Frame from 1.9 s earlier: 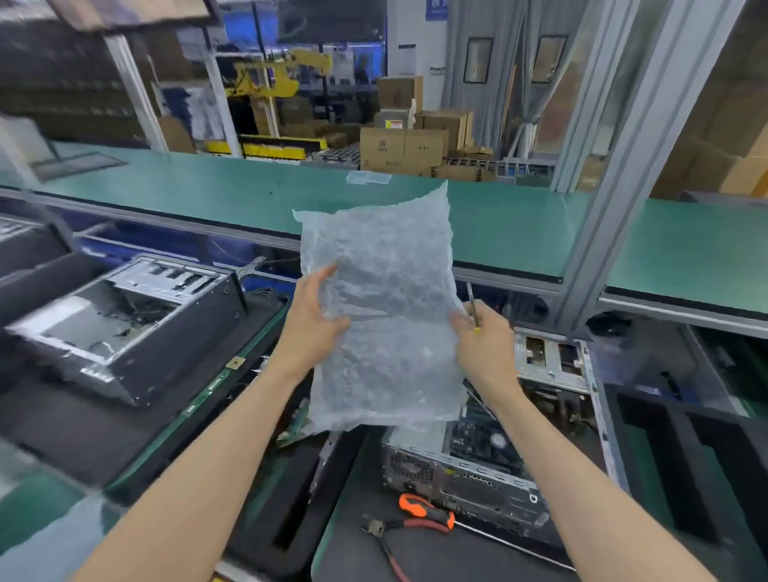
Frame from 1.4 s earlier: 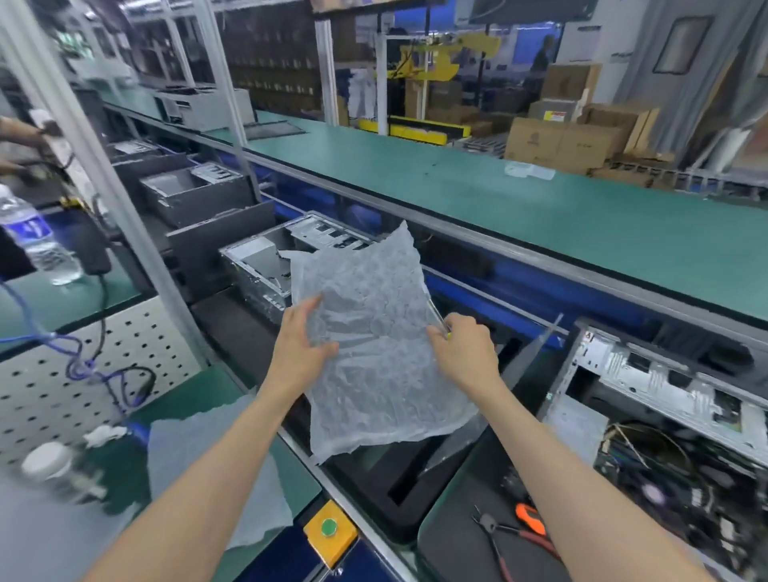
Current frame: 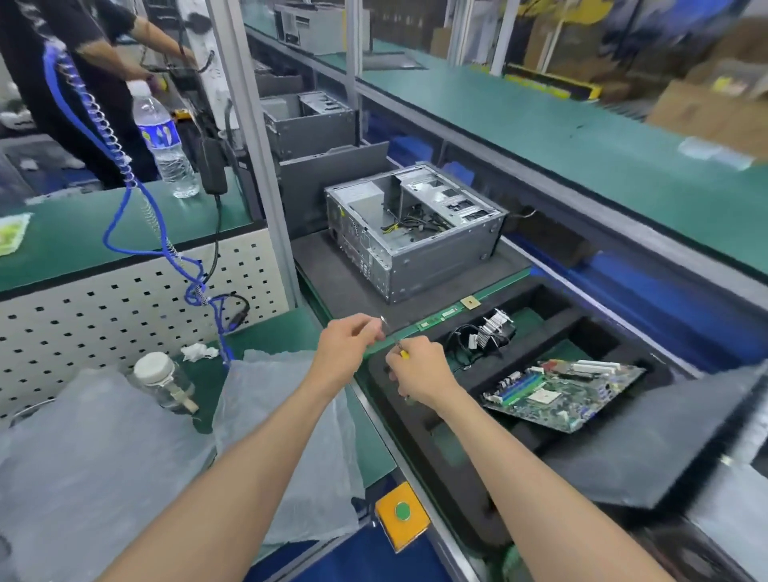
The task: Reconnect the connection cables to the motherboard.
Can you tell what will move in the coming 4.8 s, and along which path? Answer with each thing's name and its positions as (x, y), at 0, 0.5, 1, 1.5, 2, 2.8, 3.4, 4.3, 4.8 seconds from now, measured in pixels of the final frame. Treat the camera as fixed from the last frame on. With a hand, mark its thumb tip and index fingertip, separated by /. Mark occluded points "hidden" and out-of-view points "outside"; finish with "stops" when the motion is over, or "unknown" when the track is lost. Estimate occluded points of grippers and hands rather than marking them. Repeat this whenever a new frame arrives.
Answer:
yellow and black screwdriver: (402, 352) (600, 330) outside outside outside outside outside outside hidden
left hand: (377, 323)/(386, 332) (585, 284)/(598, 292) outside outside outside outside outside outside outside
right hand: (398, 355)/(397, 368) (588, 337)/(581, 349) outside outside outside outside outside outside outside

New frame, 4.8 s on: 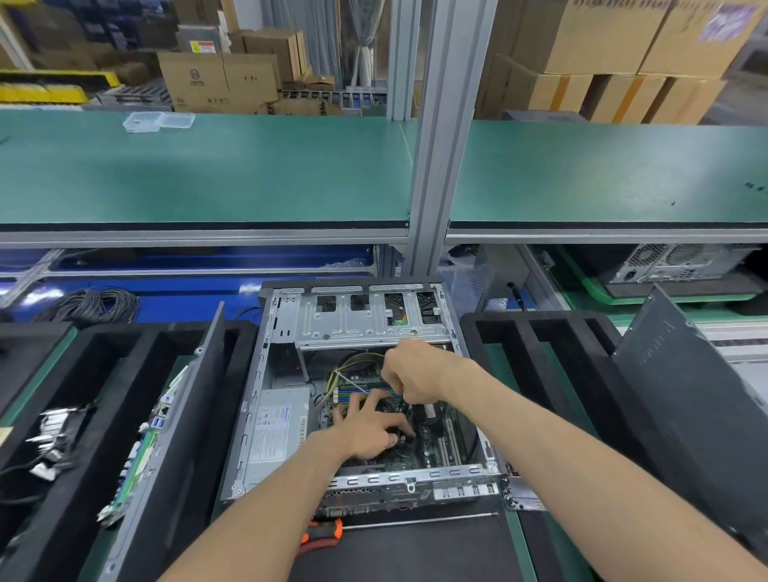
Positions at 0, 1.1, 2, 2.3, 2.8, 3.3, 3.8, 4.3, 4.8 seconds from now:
yellow and black screwdriver: hidden hidden hidden hidden hidden hidden hidden (409, 389) (414, 404)
left hand: (394, 434)/(415, 432) (394, 434)/(414, 431) (394, 433)/(414, 432) (393, 434)/(413, 434) (394, 434)/(414, 431) (395, 460)/(384, 390) (395, 455)/(385, 392) (395, 456)/(399, 411) (393, 456)/(394, 421)
right hand: (412, 379)/(403, 391) (393, 384)/(398, 377) (397, 383)/(404, 384) (393, 375)/(403, 370) (390, 380)/(393, 372) (393, 389)/(391, 380) (397, 386)/(391, 380) (405, 394)/(414, 394) (417, 410)/(420, 405)

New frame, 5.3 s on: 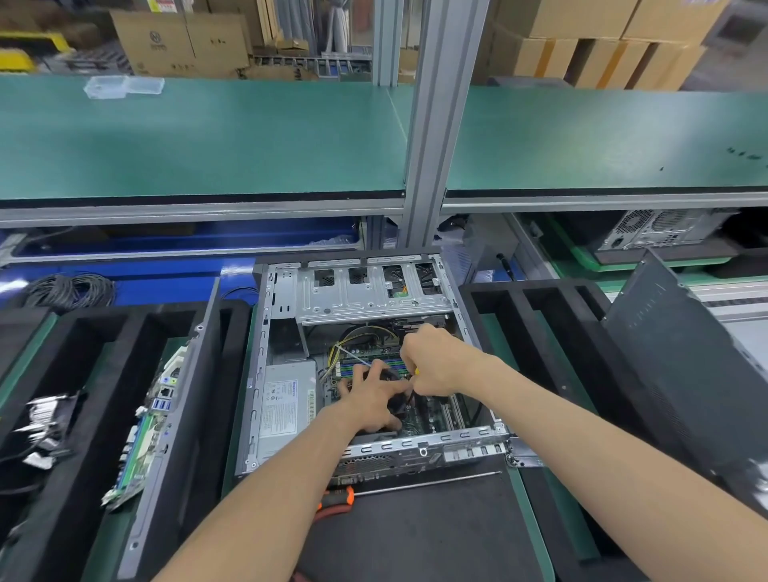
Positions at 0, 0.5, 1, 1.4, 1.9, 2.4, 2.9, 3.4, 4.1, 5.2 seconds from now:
left hand: (402, 424)/(409, 389) (402, 423)/(405, 390) (412, 419)/(402, 382) (416, 396)/(416, 388) (415, 394)/(420, 390) (429, 395)/(428, 382) (427, 392)/(426, 382) (428, 395)/(430, 384) (420, 392)/(424, 396) (422, 391)/(417, 390)
right hand: (422, 374)/(422, 373) (410, 383)/(411, 368) (388, 361)/(405, 359) (398, 375)/(409, 353) (399, 363)/(407, 358) (400, 365)/(411, 360) (399, 363)/(410, 352) (404, 371)/(417, 363) (419, 375)/(411, 373) (398, 379)/(410, 360)

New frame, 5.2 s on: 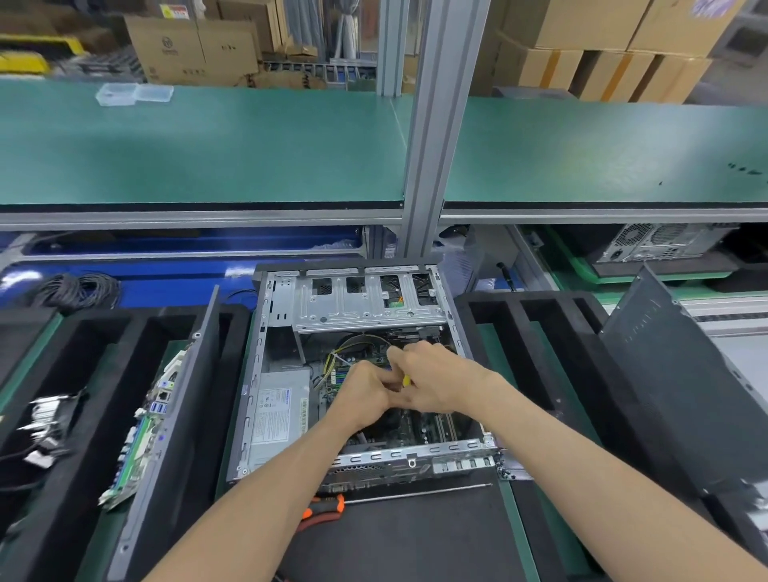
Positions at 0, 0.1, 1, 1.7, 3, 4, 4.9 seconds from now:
yellow and black screwdriver: (407, 380) (401, 378) (351, 359) hidden hidden hidden (336, 391)
left hand: (413, 401)/(409, 400) (416, 403)/(416, 392) (312, 373)/(337, 389) (314, 375)/(335, 394) (327, 384)/(331, 386) (328, 383)/(329, 388) (309, 386)/(335, 406)
right hand: (389, 388)/(402, 370) (393, 375)/(402, 364) (352, 348)/(352, 348) (335, 354)/(346, 350) (338, 371)/(328, 374) (328, 366)/(324, 359) (346, 383)/(339, 380)

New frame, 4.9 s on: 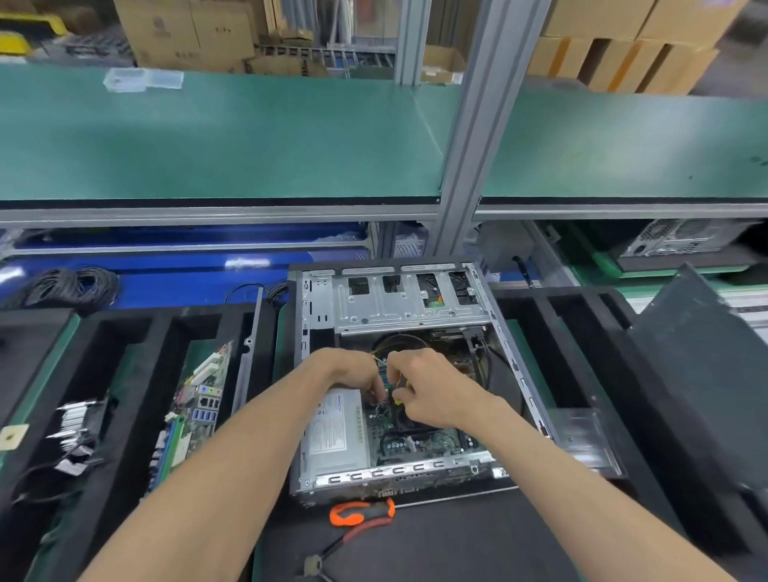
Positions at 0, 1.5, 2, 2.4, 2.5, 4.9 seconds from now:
yellow and black screwdriver: (395, 396) hidden hidden hidden hidden (410, 391)
left hand: (354, 388)/(381, 408) (369, 392)/(371, 396) (371, 389)/(370, 398) unknown
right hand: (403, 387)/(398, 384) (374, 396)/(382, 389) (400, 391)/(397, 386) (386, 410)/(385, 409) (387, 403)/(392, 402) (409, 392)/(391, 385)

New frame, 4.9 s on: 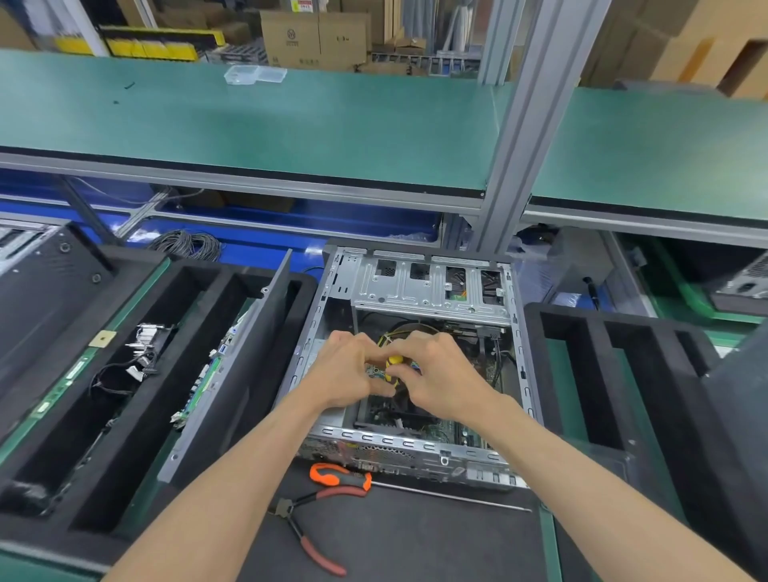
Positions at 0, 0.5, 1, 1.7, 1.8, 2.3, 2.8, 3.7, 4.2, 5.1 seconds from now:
yellow and black screwdriver: (392, 365) (390, 371) (387, 377) (427, 331) (433, 316) (482, 384) (489, 384) (475, 338) (467, 342) hidden

